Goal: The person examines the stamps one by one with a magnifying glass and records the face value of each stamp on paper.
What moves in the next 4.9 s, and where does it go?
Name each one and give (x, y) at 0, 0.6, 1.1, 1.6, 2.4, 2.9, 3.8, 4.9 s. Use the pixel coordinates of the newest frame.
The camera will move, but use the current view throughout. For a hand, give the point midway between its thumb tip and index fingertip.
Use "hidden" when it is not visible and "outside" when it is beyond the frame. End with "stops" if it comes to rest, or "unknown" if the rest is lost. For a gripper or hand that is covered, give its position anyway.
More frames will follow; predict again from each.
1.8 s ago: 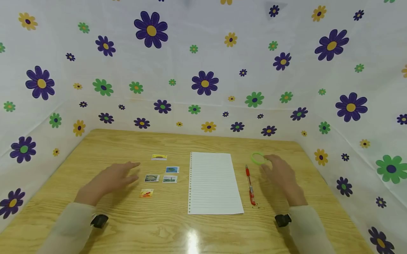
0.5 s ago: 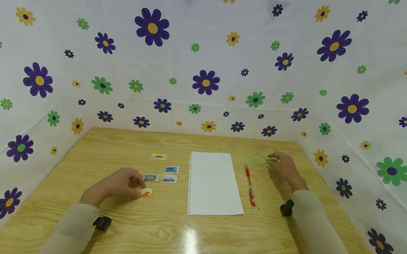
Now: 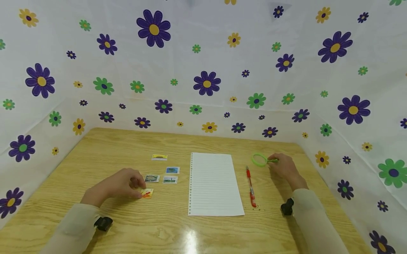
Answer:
green magnifying glass: (263, 160) (264, 158) (263, 159) (262, 158) (251, 153) (234, 155) (210, 165) (185, 177)
right hand: (268, 161) (269, 163) (269, 164) (267, 162) (257, 155) (242, 156) (219, 164) (196, 175)

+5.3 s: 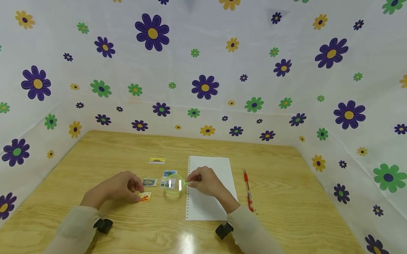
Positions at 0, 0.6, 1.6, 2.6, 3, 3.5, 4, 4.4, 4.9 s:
green magnifying glass: (178, 184) (170, 186) (159, 193) (155, 198) stops
right hand: (189, 181) (181, 184) (173, 188) (170, 192) stops

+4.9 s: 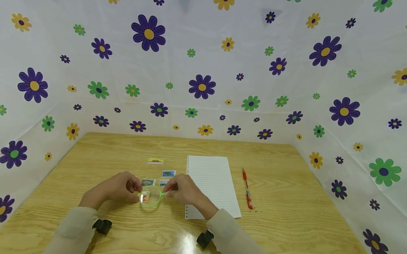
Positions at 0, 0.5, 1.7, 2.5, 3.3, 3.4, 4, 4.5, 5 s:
green magnifying glass: (153, 197) (153, 197) (166, 190) (183, 180) (202, 173) (206, 172) (237, 163) (251, 161) (259, 162)
right hand: (168, 192) (168, 192) (178, 187) (194, 178) (212, 173) (217, 172) (246, 165) (258, 164) (266, 166)

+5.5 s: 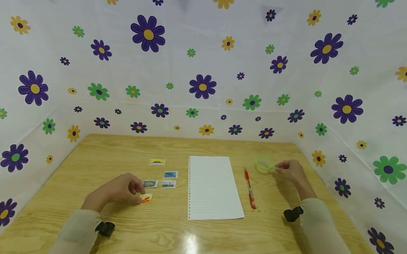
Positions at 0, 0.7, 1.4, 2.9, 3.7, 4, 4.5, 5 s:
green magnifying glass: (268, 164) (269, 168) (272, 168) (273, 170) hidden hidden (274, 170) (274, 170)
left hand: (146, 196) (146, 197) (146, 197) (147, 196) (182, 186) (191, 190) (193, 195) (192, 196)
right hand: (275, 167) (275, 170) (278, 171) (279, 169) (254, 168) (248, 173) (246, 177) (248, 179)

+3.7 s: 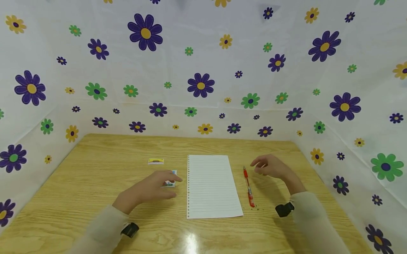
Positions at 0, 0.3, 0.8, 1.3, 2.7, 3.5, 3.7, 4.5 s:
red pen: (248, 187) (248, 187) (248, 188) (247, 190) (243, 154) (229, 152) (228, 156) (216, 153)
left hand: (181, 185) (190, 189) (191, 194) stops
right hand: (252, 167) (247, 172) (245, 176) (246, 178) (234, 161) (218, 160) (214, 160) (202, 159)

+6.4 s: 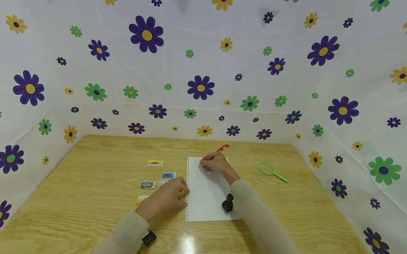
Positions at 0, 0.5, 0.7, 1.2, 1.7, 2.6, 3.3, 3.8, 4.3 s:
red pen: (214, 155) (213, 155) (213, 155) (212, 155) (212, 155) (213, 154) (213, 155) (216, 154) (226, 155)
right hand: (202, 161) (202, 162) (202, 162) (202, 162) (202, 163) (202, 163) (202, 161) (203, 160) (213, 161)

